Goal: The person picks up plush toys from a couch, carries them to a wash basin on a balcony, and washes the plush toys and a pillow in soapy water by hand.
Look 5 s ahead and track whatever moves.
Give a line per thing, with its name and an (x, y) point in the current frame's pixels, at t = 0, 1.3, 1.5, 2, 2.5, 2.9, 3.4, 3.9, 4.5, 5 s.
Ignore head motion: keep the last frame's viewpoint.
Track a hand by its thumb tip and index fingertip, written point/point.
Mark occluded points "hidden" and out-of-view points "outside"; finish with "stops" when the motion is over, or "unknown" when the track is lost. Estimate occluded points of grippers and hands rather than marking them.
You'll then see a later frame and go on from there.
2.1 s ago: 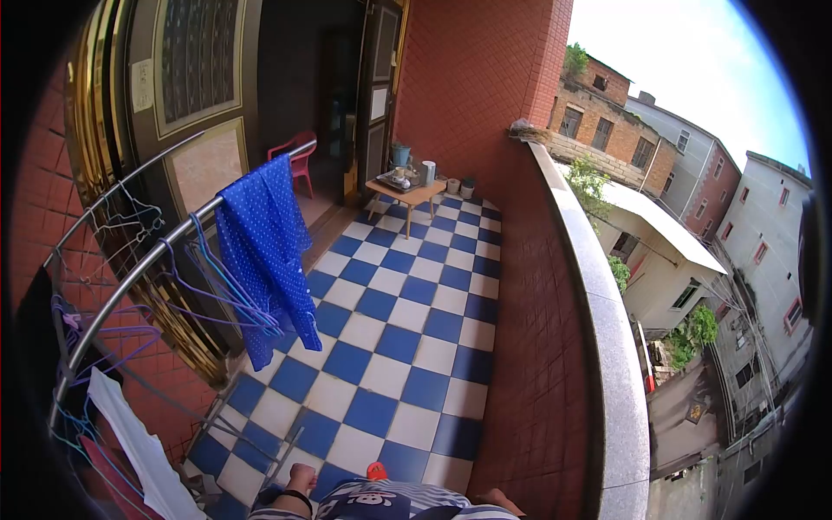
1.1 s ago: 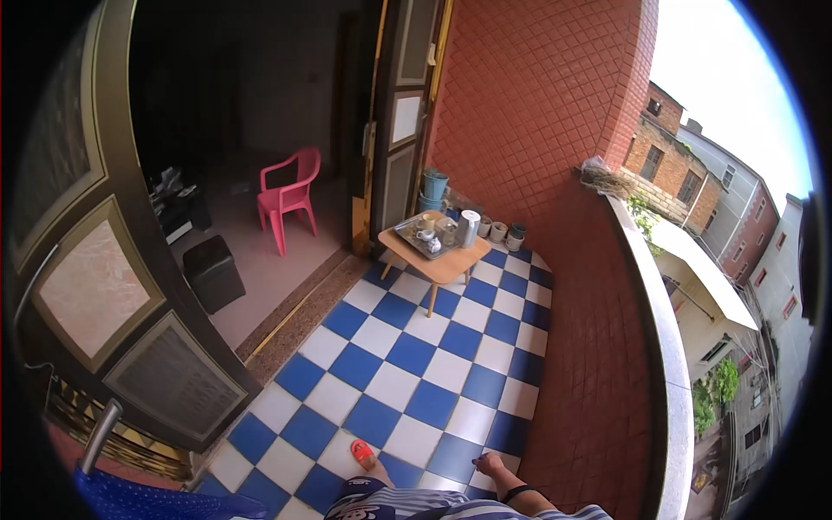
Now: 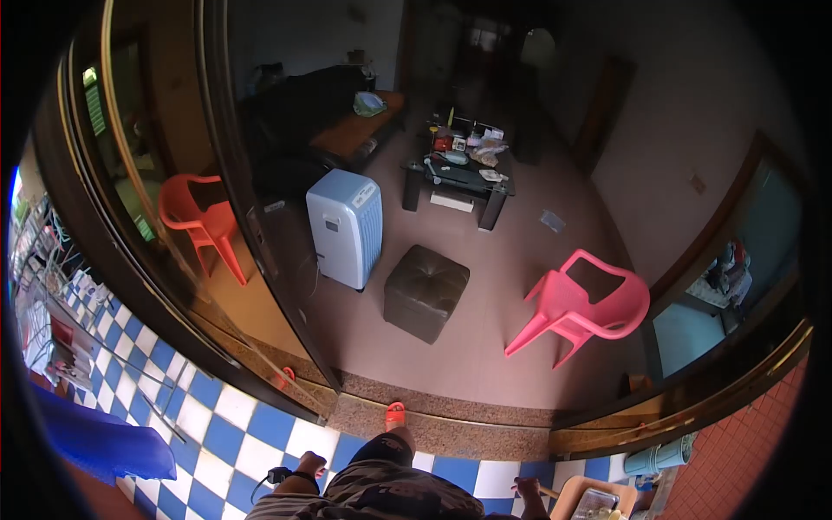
left hand: (323, 457)/(324, 463) (467, 246)/(469, 248) (477, 218)/(479, 220) (504, 207)/(504, 209) (515, 184)/(517, 186) (508, 160)/(510, 161) (515, 137)/(516, 138) (502, 117)/(502, 117) (485, 105)/(485, 105) (462, 107)/(463, 107)
right hand: (507, 485)/(513, 484) (552, 279)/(552, 284) (563, 275)/(561, 281) (583, 251)/(582, 253) (574, 191)/(575, 195) (571, 184)/(574, 188) (549, 139)/(550, 142) (542, 138)/(544, 141) (521, 120)/(521, 121) (499, 105)/(500, 107)

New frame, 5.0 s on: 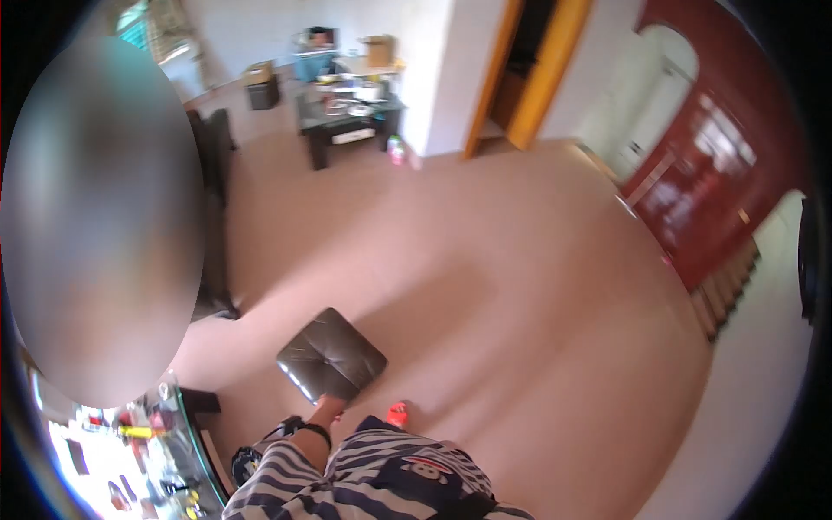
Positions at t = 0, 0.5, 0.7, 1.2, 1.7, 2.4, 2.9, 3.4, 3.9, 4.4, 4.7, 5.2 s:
left hand: (341, 402)/(340, 407) (339, 360)/(343, 363) (350, 350)/(354, 349) (291, 284)/(296, 284) (266, 205)/(269, 205) (229, 169)/(230, 169) (229, 123)/(231, 124) (228, 123)/(230, 123) (205, 110)/(206, 109) (186, 124)/(186, 128) (148, 143)/(148, 149) (136, 164)/(130, 168)
right hand: (511, 479)/(510, 482) (534, 328)/(536, 328) (518, 263)/(520, 266) (408, 186)/(412, 191) (376, 163)/(380, 164) (313, 120)/(313, 125) (301, 96)/(302, 99) (282, 86)/(284, 88) (256, 82)/(258, 84) (216, 84)/(217, 85) (188, 95)/(189, 95) (152, 133)/(145, 139)

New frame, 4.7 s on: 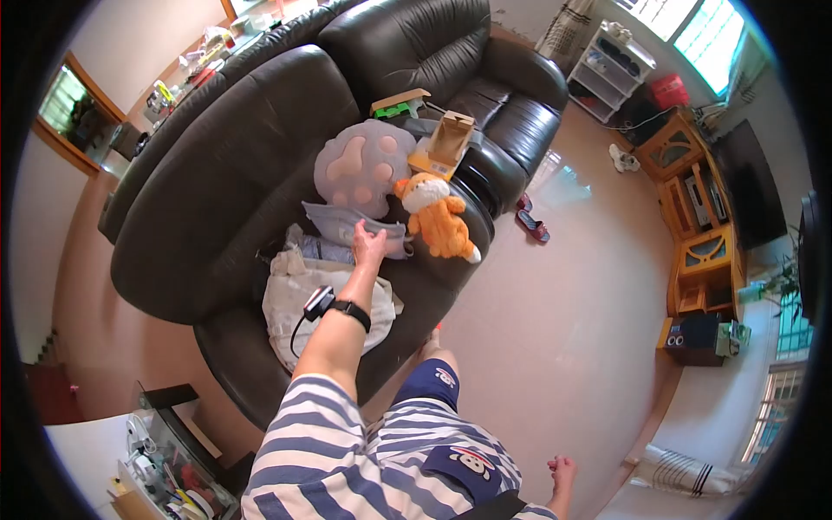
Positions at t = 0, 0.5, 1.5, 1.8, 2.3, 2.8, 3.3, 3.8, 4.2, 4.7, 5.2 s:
gray-purple paw-shaped plush pillow: (363, 166) (368, 158) (351, 225) (380, 260) (438, 386) (377, 489) outside (183, 518) (121, 459) (75, 374) (64, 315)
orange fox plush toy: (437, 216) (437, 216) (537, 215) (567, 215) (622, 289) (489, 374) outside (197, 458) (151, 464) (98, 392) (78, 313)
left hand: (383, 228)/(362, 218) (377, 175)/(338, 149) (306, 227)/(311, 209) (344, 274)/(344, 249) (403, 408)/(389, 371) (352, 513)/(338, 481) outside outside (137, 474)/(126, 477) (80, 409)/(69, 398) (59, 345)/(64, 345)
right hand: (559, 453)/(555, 455) (475, 271)/(504, 246) (556, 240)/(549, 228) (592, 249)/(585, 231) (645, 274)/(597, 242) (510, 380)/(460, 348) outside/(258, 511) (210, 463)/(201, 442) (137, 451)/(134, 411) (87, 358)/(87, 344) (71, 283)/(74, 284)

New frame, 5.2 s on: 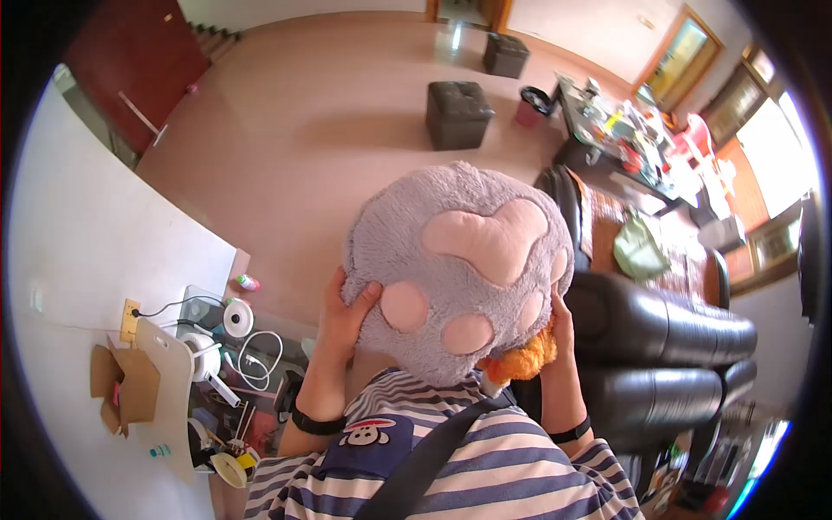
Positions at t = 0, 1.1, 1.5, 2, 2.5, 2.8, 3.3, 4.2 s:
gray-purple paw-shaped plush pillow: (460, 269) (385, 42) (425, 42) (466, 98) (473, 71) (497, 55) (487, 48) (529, 36)
orange fox plush toy: (523, 359) (412, 82) (429, 65) (446, 107) (456, 73) (478, 59) (468, 46) (513, 31)
left hand: (379, 284)/(362, 262) (310, 36)/(323, 44) (295, 120)/(297, 122) (328, 53)/(329, 55) (377, 29)/(376, 30) (387, 27)/(386, 28) outside (495, 13)/(495, 13)
right hand: (548, 287)/(532, 273) (430, 58)/(421, 61) (450, 49)/(445, 53) (470, 98)/(464, 109) (478, 69)/(473, 78) (498, 54)/(497, 63) (487, 45)/(481, 51) (529, 33)/(523, 36)

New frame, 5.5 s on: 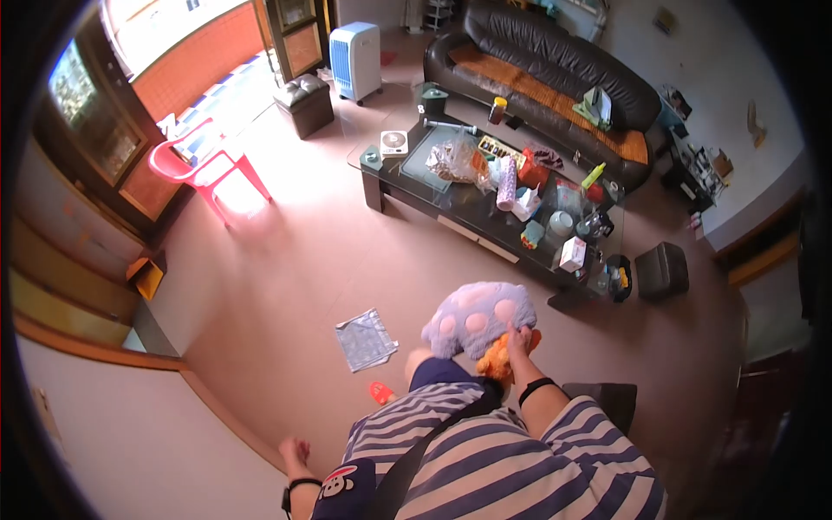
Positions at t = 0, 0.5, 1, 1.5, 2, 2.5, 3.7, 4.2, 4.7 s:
gray-purple paw-shaped plush pillow: (478, 317) (395, 201) (319, 138) (350, 111) (312, 72) (294, 73) (255, 54) (253, 47) (254, 38)
orange fox plush toy: (502, 356) (420, 227) (341, 154) (352, 125) (317, 80) (291, 80) (251, 61) (251, 51) (251, 41)
left hand: (291, 432)/(293, 435) (251, 315)/(252, 318) (231, 224)/(233, 226) (252, 99)/(256, 102) (236, 85)/(238, 87) (216, 69)/(218, 71) (189, 84)/(190, 87) (196, 85)/(196, 87) (207, 67)/(208, 68)
right hand: (507, 318)/(515, 325) (408, 196)/(417, 204) (337, 130)/(345, 135) (360, 101)/(369, 107) (321, 64)/(329, 69) (299, 65)/(305, 70) (257, 50)/(261, 53) (257, 44)/(258, 45) (258, 34)/(260, 36)

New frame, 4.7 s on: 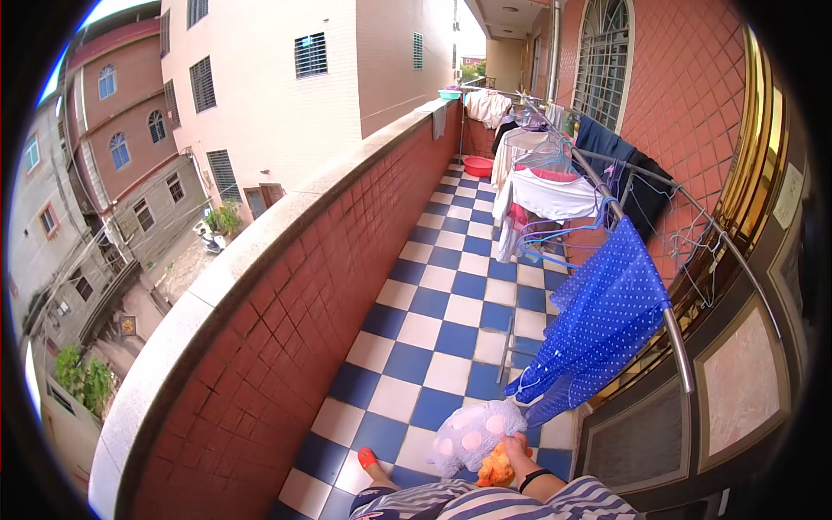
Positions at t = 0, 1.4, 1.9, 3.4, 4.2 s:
gray-purple paw-shaped plush pillow: (476, 434) (478, 257) (476, 218) (498, 130) (529, 126)
orange fox plush toy: (497, 467) (481, 273) (479, 229) (499, 135) (526, 128)
left hand: (314, 519)/(315, 518) (367, 251)/(370, 252) (424, 179)/(426, 180) (444, 152)/(445, 153) (492, 129)/(493, 129)
right hand: (502, 429)/(510, 436) (486, 256)/(491, 262) (481, 218)/(485, 223) (501, 131)/(503, 132) (533, 125)/(534, 126)

